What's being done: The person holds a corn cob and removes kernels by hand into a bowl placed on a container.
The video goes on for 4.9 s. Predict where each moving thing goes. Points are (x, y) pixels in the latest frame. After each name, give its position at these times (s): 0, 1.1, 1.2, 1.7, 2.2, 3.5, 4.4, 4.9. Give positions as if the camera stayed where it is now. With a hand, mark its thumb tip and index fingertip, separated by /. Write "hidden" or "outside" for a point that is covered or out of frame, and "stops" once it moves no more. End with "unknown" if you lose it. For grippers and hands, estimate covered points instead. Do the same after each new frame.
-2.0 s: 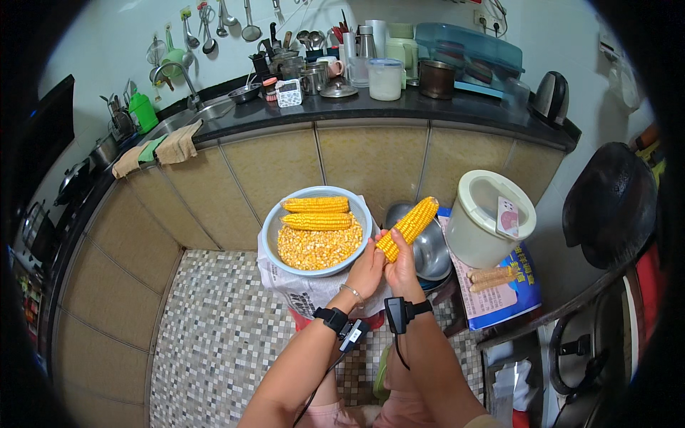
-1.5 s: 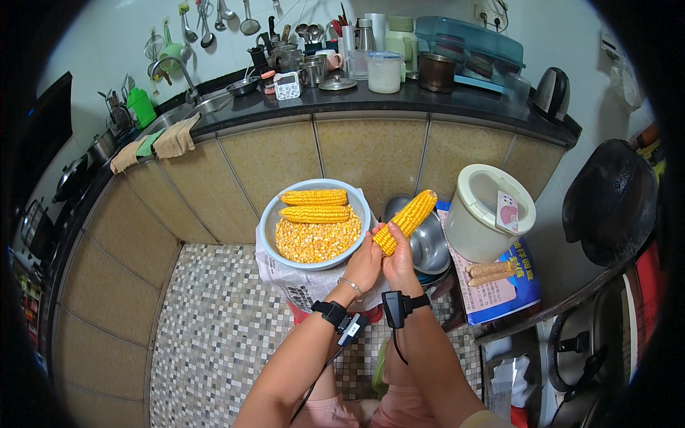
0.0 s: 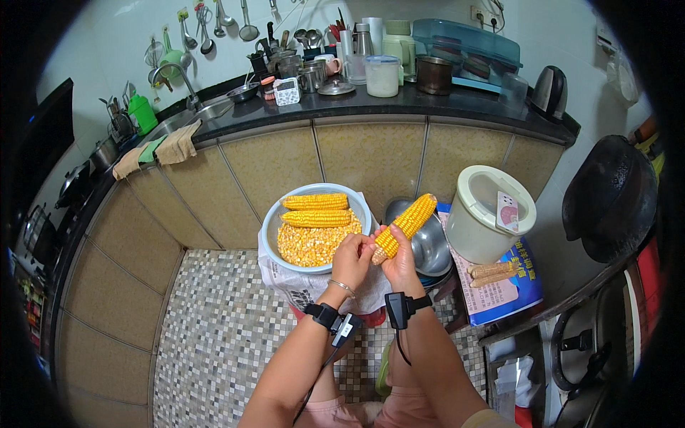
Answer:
left hand: (372, 246)/(369, 245) (373, 240)/(377, 254) (376, 237)/(382, 254) (374, 240)/(376, 250) (379, 241)/(375, 254) (380, 251)/(369, 248) stops
right hand: (392, 226)/(390, 225) (391, 227)/(392, 219) (393, 228)/(395, 217) (381, 233)/(385, 222) (385, 238)/(388, 220) (384, 231)/(384, 228) (389, 227)/(395, 225) (389, 226)/(394, 224)

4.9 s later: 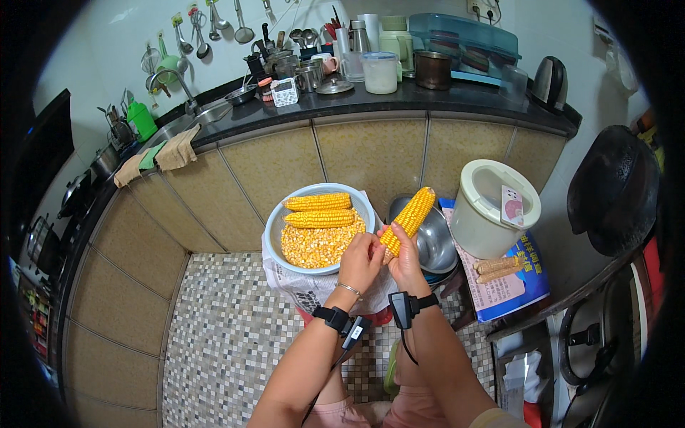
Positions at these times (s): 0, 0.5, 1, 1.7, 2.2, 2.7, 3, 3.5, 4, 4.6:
left hand: (383, 248)/(375, 245) (333, 238)/(327, 245) (381, 242)/(382, 242) (381, 244)/(380, 236) (379, 247)/(377, 236) (378, 245)/(377, 235) (379, 244)/(381, 239) (380, 247)/(375, 242) (381, 247)/(376, 243) (343, 236)/(336, 239)
right hand: (393, 225)/(399, 222) (398, 225)/(397, 222) (390, 225)/(390, 223) (388, 225)/(386, 225) (383, 229)/(390, 224) (384, 229)/(391, 223) (385, 228)/(391, 224) (388, 226)/(397, 221) (389, 226)/(397, 221) (422, 220)/(397, 220)

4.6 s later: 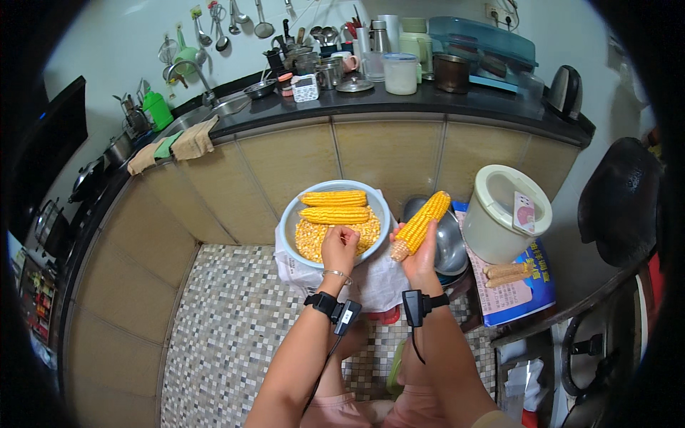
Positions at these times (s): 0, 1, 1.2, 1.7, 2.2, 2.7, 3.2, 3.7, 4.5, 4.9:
left hand: (357, 233)/(350, 236) (399, 240)/(393, 239) (397, 242)/(390, 233) (390, 241)/(389, 230) (391, 244)/(389, 229) (392, 243)/(388, 233) (394, 247)/(389, 243) (341, 236)/(335, 237) (384, 244)/(377, 239) (403, 247)/(389, 235)
right hand: (435, 221)/(411, 220) (417, 222)/(406, 225) (417, 222)/(408, 224) (401, 228)/(408, 223) stops

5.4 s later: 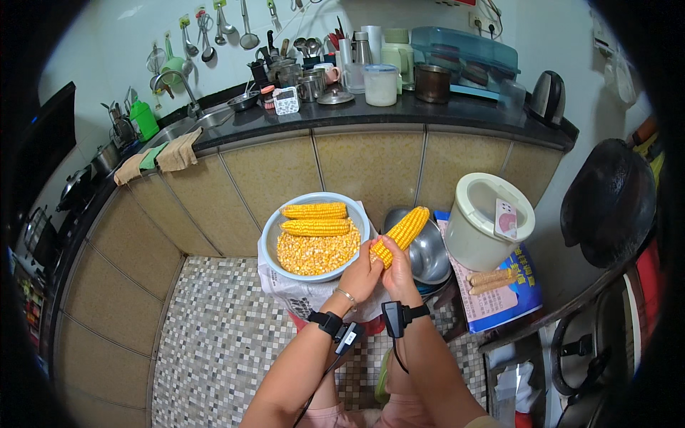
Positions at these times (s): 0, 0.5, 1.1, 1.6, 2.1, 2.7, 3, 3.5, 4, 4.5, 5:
left hand: (378, 259)/(369, 242) (376, 259)/(368, 240) (374, 260)/(369, 246) (377, 263)/(373, 255) (374, 259)/(369, 256) (307, 248)/(300, 250) (301, 248)/(293, 251) (358, 246)/(359, 251) (374, 250)/(376, 262) (374, 252)/(377, 253) (371, 256)/(377, 251)
right hand: (382, 239)/(390, 233) (381, 239)/(389, 233) (385, 238)/(394, 232) (383, 238)/(392, 233) (383, 239)/(392, 233) (386, 238)/(395, 232) (384, 238)/(390, 233) (402, 231)/(385, 231) (392, 232)/(394, 229) (383, 237)/(391, 232) (384, 237)/(392, 231)

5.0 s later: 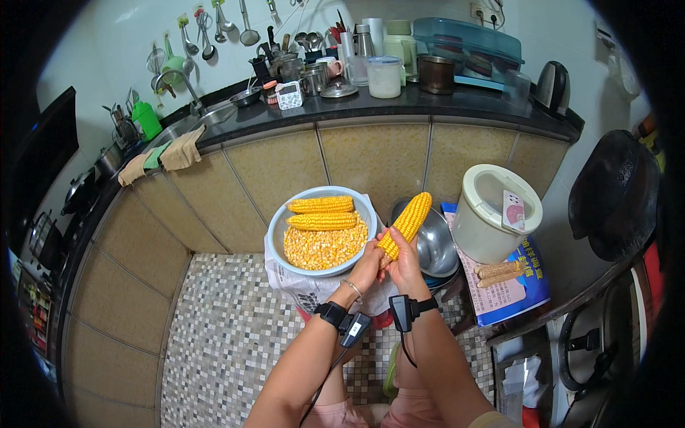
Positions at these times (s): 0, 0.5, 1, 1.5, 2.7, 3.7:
left hand: (379, 250)/(385, 244) (380, 249)/(385, 244) (387, 251)/(381, 246) (385, 251)/(379, 249) (315, 244)/(309, 246) (390, 249)/(378, 251)

